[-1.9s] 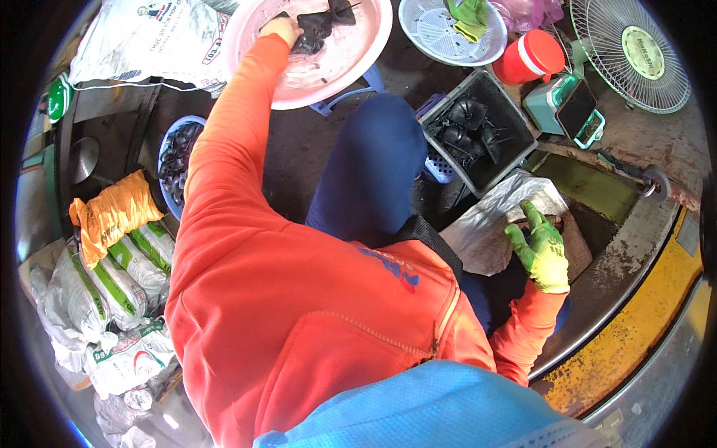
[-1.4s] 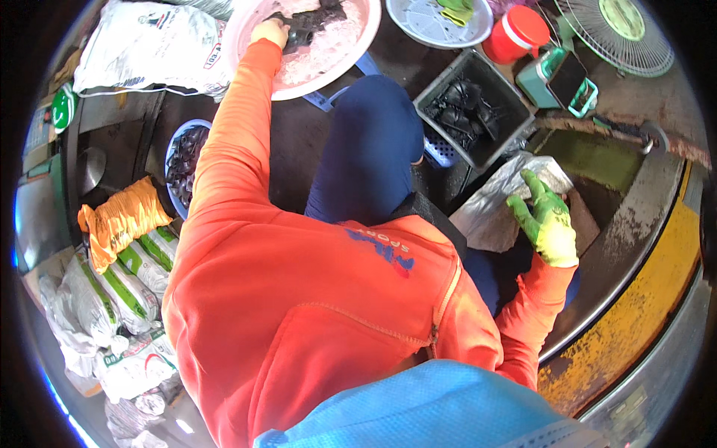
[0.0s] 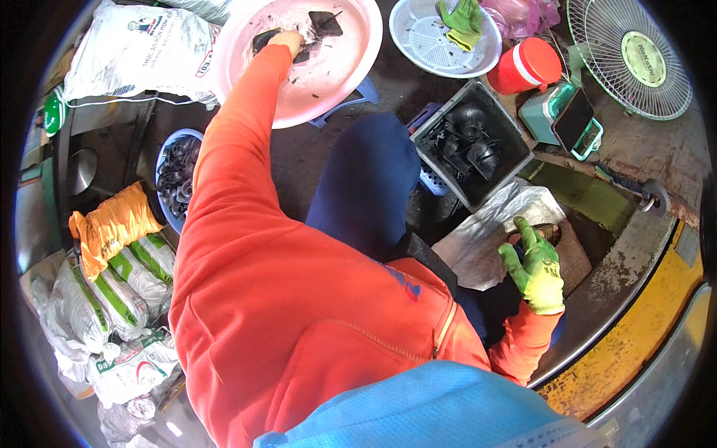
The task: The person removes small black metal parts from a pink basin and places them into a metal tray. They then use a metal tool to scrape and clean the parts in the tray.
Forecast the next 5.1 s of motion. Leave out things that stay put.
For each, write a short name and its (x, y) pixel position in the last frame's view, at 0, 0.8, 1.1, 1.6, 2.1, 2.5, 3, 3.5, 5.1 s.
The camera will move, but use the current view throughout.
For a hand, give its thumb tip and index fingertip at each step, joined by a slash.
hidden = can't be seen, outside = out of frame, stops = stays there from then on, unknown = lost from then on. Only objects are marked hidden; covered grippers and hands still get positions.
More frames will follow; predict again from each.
black horn-shaped part: (303, 50) (310, 52) (469, 119) hidden hidden hidden hidden hidden hidden
black horn-shaped part: (325, 24) (325, 24) (325, 24) (328, 22) (321, 16) (296, 28) (460, 94) hidden hidden
yellow sliding machine door with window: (661, 381) (661, 381) (661, 381) (661, 381) (661, 381) (661, 381) (661, 381) (661, 381) outside
left hand: (295, 48)/(299, 42) (309, 46)/(299, 39) (463, 100)/(452, 86) (320, 19)/(314, 18) (313, 21)/(309, 20) (284, 31)/(284, 24) (437, 67)/(437, 60) (501, 186)/(501, 180) (429, 238)/(451, 217)
right hand: (508, 248)/(522, 221) (512, 264)/(527, 234) (512, 264)/(528, 235) (510, 256)/(524, 228) (512, 250)/(527, 222) (510, 253)/(526, 224) (512, 260)/(530, 229) (518, 258)/(536, 227) outside

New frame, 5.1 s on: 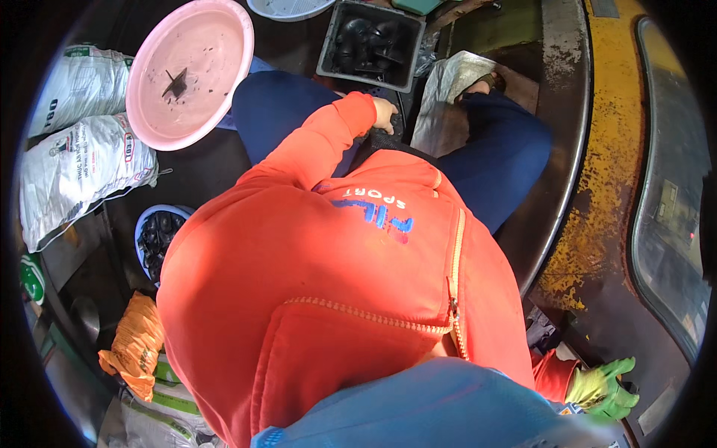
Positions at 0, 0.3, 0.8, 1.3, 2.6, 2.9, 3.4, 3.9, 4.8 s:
L-shaped metal tool: hidden hidden hidden hidden outside (547, 26) (475, 43) (486, 43) (487, 45)
pale blue plastic colander: (290, 6) (290, 6) (290, 6) (290, 6) outside outside outside stops
yellow sliding machine door with window: (667, 207) (674, 192) (666, 101) (658, 71) hidden hidden hidden hidden hidden
left hand: (388, 134)/(396, 109) (388, 120)/(394, 95) (388, 121)/(392, 99) (410, 133)/(421, 137) (323, 12)/(306, 5) outside outside outside outside
right hand: (655, 314)/(668, 318) (659, 290)/(668, 284) (677, 223)/(678, 211) (661, 97)/(664, 109) (509, 3)/(515, 3) (540, 37)/(534, 42) (476, 52)/(466, 57) (485, 52)/(471, 54) (487, 53)/(475, 56)

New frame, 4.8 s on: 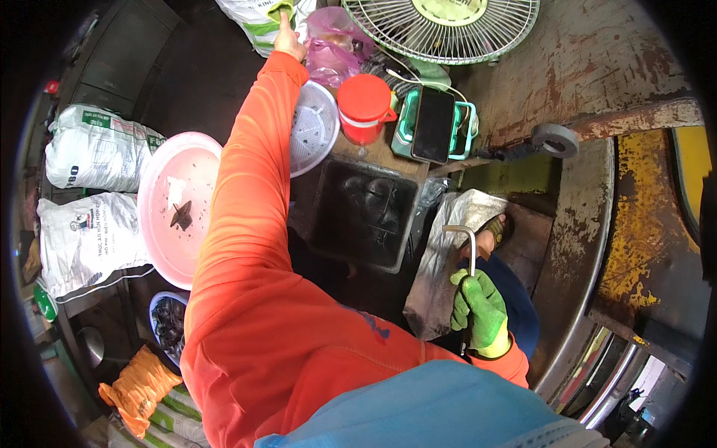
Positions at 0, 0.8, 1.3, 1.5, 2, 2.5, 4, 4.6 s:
black horn-shaped part: hidden hidden hidden hidden hidden hidden (460, 230) (221, 224)
L-shaped metal tool: (473, 263) (476, 266) (504, 250) (441, 244) (270, 284) (270, 262) (328, 321) (326, 279)
left hand: (279, 9)/(284, 17) (301, 38)/(297, 45) (325, 133)/(329, 115) (392, 257)/(417, 239) (268, 263)/(276, 275) (266, 243)/(281, 249) (377, 329)/(364, 301) (206, 227)/(205, 225)
right hand: (469, 278)/(455, 281) (472, 282)/(457, 284) (493, 284)/(487, 253) (422, 277)/(419, 257) unknown

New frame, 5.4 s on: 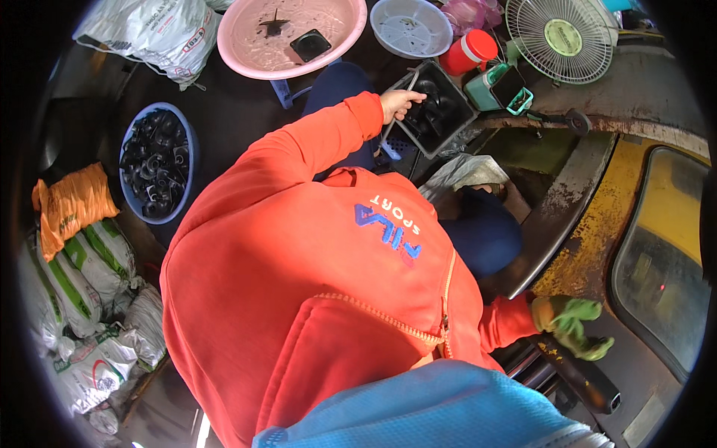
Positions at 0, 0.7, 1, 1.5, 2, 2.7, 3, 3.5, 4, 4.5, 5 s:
L-shaped metal tool: (399, 109) (387, 111) (375, 107) (374, 107) (373, 106) (373, 108) (374, 107) (371, 107) stops
yellow sliding machine door with window: (661, 258) (640, 310) (648, 323) (660, 350) stops
left hand: (424, 96)/(417, 102) (412, 97)/(404, 101) (398, 94)/(391, 98) (395, 93)/(383, 99) (393, 95)/(383, 99) (393, 97)/(383, 101) (393, 97)/(384, 101) (392, 95)/(383, 100) (385, 89)/(379, 94) stops
right hand: (568, 307)/(586, 312) (587, 351)/(593, 371) (588, 381)/(585, 406) (582, 386)/(579, 416) (582, 385)/(578, 415) (581, 383)/(579, 414) (582, 385)/(579, 414) (579, 385)/(577, 415) (576, 393)/(576, 419) stops

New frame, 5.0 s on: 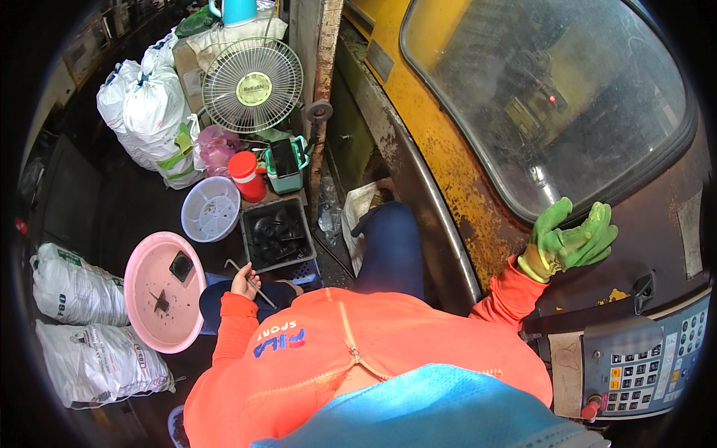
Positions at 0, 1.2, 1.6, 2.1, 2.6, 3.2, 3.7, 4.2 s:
black horn-shaped part: hidden hidden hidden hidden (268, 240) (263, 263) stops
L-shaped metal tool: (251, 282) (248, 275) (287, 207) (312, 195) (302, 214) (274, 258) (280, 260) (270, 257)
left hand: (247, 262)/(249, 270) (242, 258)/(246, 256) (273, 192)/(285, 182) (275, 252)/(265, 254) (261, 240)/(260, 244) (255, 269)/(253, 267) (273, 266)/(254, 253) (272, 264)/(256, 254)
right hand: (571, 199)/(601, 206) (576, 201)/(603, 207) (305, 224)/(301, 214) (311, 202)/(305, 206) (297, 226)/(300, 230) (290, 267)/(296, 268) (293, 270)/(296, 271) (287, 266)/(290, 266)

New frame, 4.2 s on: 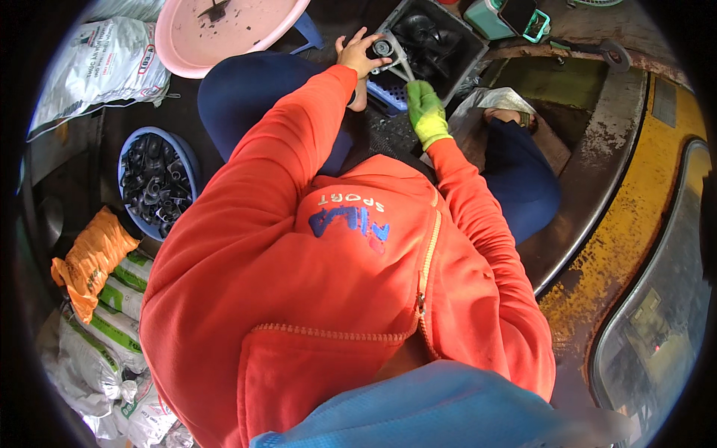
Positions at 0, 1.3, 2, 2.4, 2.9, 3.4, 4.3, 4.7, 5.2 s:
black horn-shaped part: (384, 50) (386, 53) (384, 57) (387, 56) (385, 56) (384, 55) (382, 55) (378, 8) outside
L-shaped metal tool: (404, 60) (413, 64) (408, 72) (400, 80) (398, 81) (397, 78) (407, 70) (479, 59) (531, 106)
left hand: (389, 63)/(381, 38) (390, 65)/(385, 39) (389, 70)/(385, 42) (389, 69)/(385, 41) (386, 68)/(386, 40) (385, 67)/(384, 39) (385, 67)/(383, 40) (390, 16)/outside outside
right hand: (413, 87)/(412, 88) (411, 93)/(414, 96) (411, 94)/(413, 97) (407, 98)/(410, 101) (407, 97)/(408, 101) (407, 94)/(407, 100) (410, 95)/(412, 102) (474, 90)/(468, 91) (518, 127)/(503, 129)

